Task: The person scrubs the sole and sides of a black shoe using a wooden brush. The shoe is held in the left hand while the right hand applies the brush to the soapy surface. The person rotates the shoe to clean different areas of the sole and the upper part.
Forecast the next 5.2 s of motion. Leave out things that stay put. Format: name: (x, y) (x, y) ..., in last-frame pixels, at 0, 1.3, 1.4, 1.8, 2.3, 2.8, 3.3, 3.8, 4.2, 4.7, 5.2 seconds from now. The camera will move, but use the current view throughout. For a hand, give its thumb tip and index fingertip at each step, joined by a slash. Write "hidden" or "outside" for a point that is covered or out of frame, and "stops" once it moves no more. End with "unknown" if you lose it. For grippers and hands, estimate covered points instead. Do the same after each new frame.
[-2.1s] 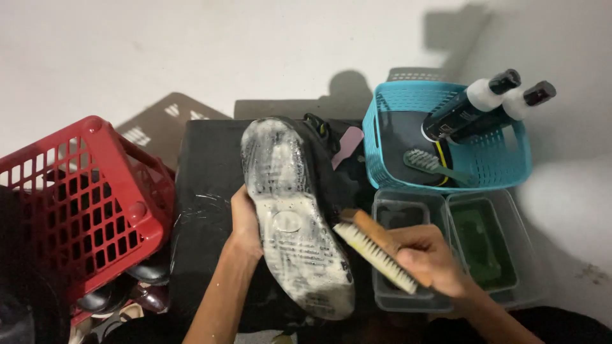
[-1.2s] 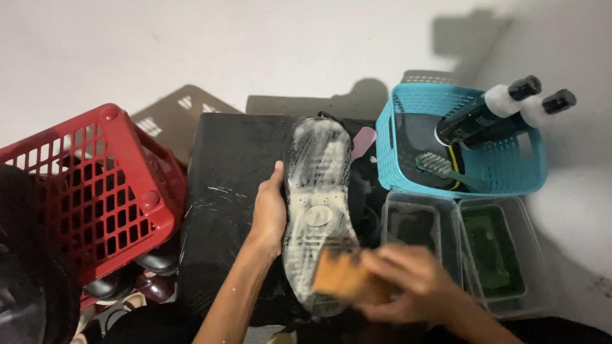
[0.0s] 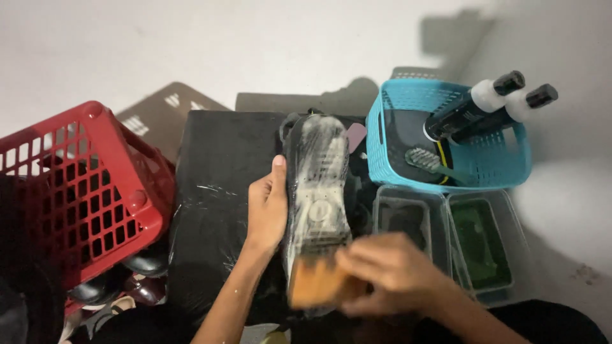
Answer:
black shoe with soapy sole: (318, 210) (312, 207) (313, 207) (320, 209) (324, 214) (334, 238) (336, 243) (335, 243) (331, 236) (328, 233) (332, 241)
wooden scrub brush: (328, 282) (335, 258) (335, 238) (334, 228) (355, 202) (358, 193) (385, 180) (401, 164) (378, 212) (400, 166) (365, 207)
left hand: (280, 160)/(267, 198) (274, 158)/(305, 172) (275, 157)/(306, 168) (286, 157)/(315, 181) (290, 159)/(317, 186) (313, 176)/(345, 187) (321, 180)/(348, 190) (318, 178)/(344, 200) (310, 176)/(335, 200) (304, 170)/(326, 196) (315, 176)/(344, 197)
right hand: (336, 309)/(339, 262) (340, 274)/(345, 237) (339, 261)/(343, 217) (337, 263)/(343, 229) (352, 235)/(366, 188) (356, 220)/(369, 186) (380, 212)/(394, 169) (390, 189)/(413, 157) (379, 241)/(381, 202) (391, 192)/(417, 157) (363, 236)/(377, 197)

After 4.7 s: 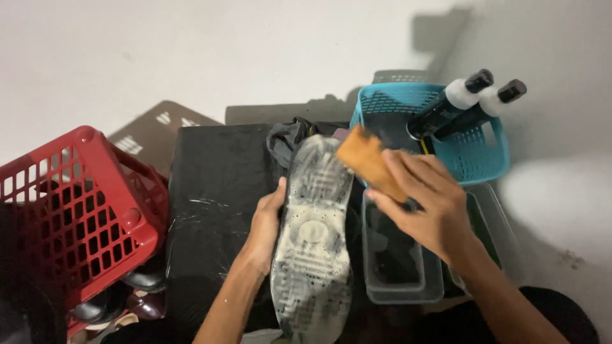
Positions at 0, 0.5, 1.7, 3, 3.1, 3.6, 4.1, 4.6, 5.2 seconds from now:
wooden scrub brush: (375, 168) (344, 209) (346, 195) (344, 167) (339, 169) (336, 197) (350, 176) (364, 153) (349, 166)
left hand: (286, 178)/(309, 201) (296, 183)/(326, 201) (290, 172)/(316, 192) (300, 166)/(313, 181) (294, 167)/(317, 185) (286, 182)/(313, 199) (286, 182)/(316, 192) stops
right hand: (369, 193)/(387, 159) (345, 238)/(353, 199) (350, 223)/(347, 192) (351, 194)/(345, 165) (346, 192)/(337, 161) (356, 226)/(346, 190) (357, 207)/(361, 167) (365, 185)/(377, 154) (360, 205)/(365, 161)

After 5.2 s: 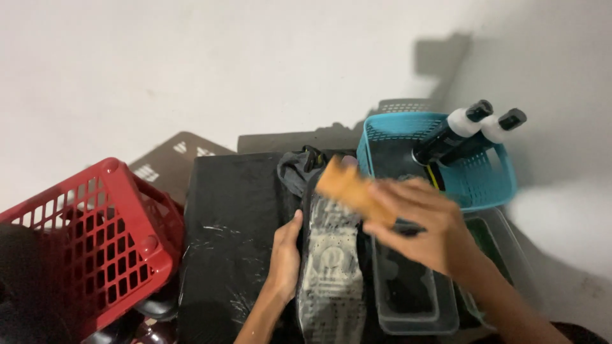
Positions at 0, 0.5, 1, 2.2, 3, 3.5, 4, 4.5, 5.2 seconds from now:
black shoe with soapy sole: (331, 261) (329, 259) (323, 255) (325, 253) (331, 259) (331, 254) (329, 251) stops
wooden scrub brush: (358, 193) (355, 202) (364, 214) (355, 221) (364, 186) (348, 239) (340, 215) (338, 236) (364, 217)
left hand: (300, 210)/(327, 213) (298, 210)/(324, 217) (290, 207)/(317, 206) (294, 204)/(321, 210) (304, 207)/(332, 216) (303, 208)/(328, 226) (298, 206)/(323, 221) (295, 204)/(321, 228) (297, 205)/(328, 209)
right hand: (369, 230)/(373, 188) (364, 238)/(367, 195) (381, 238)/(373, 205) (368, 248)/(368, 210) (370, 222)/(381, 183) (361, 259)/(353, 223) (365, 231)/(366, 201) (350, 256)/(338, 221) (371, 245)/(366, 193)

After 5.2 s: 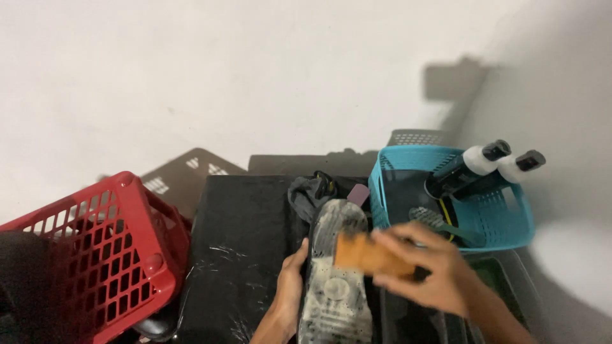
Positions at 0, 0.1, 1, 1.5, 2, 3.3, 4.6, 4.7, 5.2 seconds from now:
wooden scrub brush: (376, 256) (388, 228) (379, 249) (372, 261) (353, 255) (352, 256) (345, 277) (346, 265) (353, 309)
left hand: (307, 237)/(338, 243) (306, 237)/(318, 248) (307, 238)/(336, 246) (309, 237)/(337, 250) (306, 239)/(333, 256) (307, 242)/(327, 261) (308, 243)/(326, 268) (307, 243)/(331, 258) (306, 241)/(329, 261)
right hand: (382, 286)/(380, 232) (388, 257)/(396, 207) (382, 280)/(388, 229) (379, 287)/(369, 236) (364, 288)/(353, 234) (356, 283)/(357, 238) (358, 304)/(340, 256) (357, 289)/(347, 241) (368, 337)/(353, 297)

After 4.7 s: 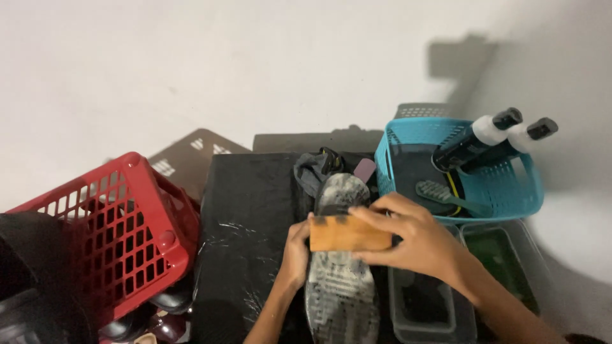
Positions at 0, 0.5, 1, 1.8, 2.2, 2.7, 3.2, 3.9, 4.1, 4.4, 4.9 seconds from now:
wooden scrub brush: (351, 233) (358, 275) (354, 278) (353, 277) (346, 283) (341, 331) (337, 340) (363, 273) (352, 314) (394, 210) (388, 226)
left hand: (312, 214)/(336, 228) (311, 212)/(334, 231) (312, 212)/(335, 228) (313, 211)/(333, 232) (313, 212)/(302, 238) (314, 211)/(335, 229) (313, 210)/(337, 221) (314, 209)/(336, 233) (314, 210)/(338, 227) (330, 191)/(323, 203) (313, 206)/(346, 217)
right hand: (362, 256)/(352, 210) (374, 300)/(358, 264) (356, 300)/(347, 252) (352, 296)/(351, 251) (348, 303)/(345, 259) outside/(333, 307) outside/(323, 321) (363, 298)/(367, 253) (357, 331)/(345, 293) (392, 234)/(394, 194) (380, 253)/(390, 213)

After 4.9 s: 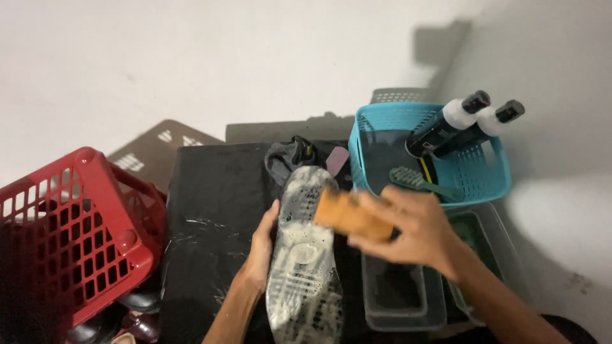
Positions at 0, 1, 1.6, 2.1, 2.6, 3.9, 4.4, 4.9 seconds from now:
wooden scrub brush: (356, 217) (343, 228) (340, 222) (336, 205) (326, 224) (352, 216) (350, 228) (342, 221)
left hand: (280, 199)/(316, 209) (270, 193)/(308, 199) (280, 197)/(315, 208) (282, 199)/(313, 214) (288, 194)/(310, 217) (289, 194)/(300, 208) (278, 199)/(305, 212) (278, 198)/(301, 217)
right hand: (349, 245)/(357, 203) (340, 250)/(346, 204) (337, 247)/(342, 199) (334, 224)/(341, 186) (330, 247)/(328, 201) (356, 246)/(355, 203) (355, 260)/(347, 210) (346, 242)/(352, 205)

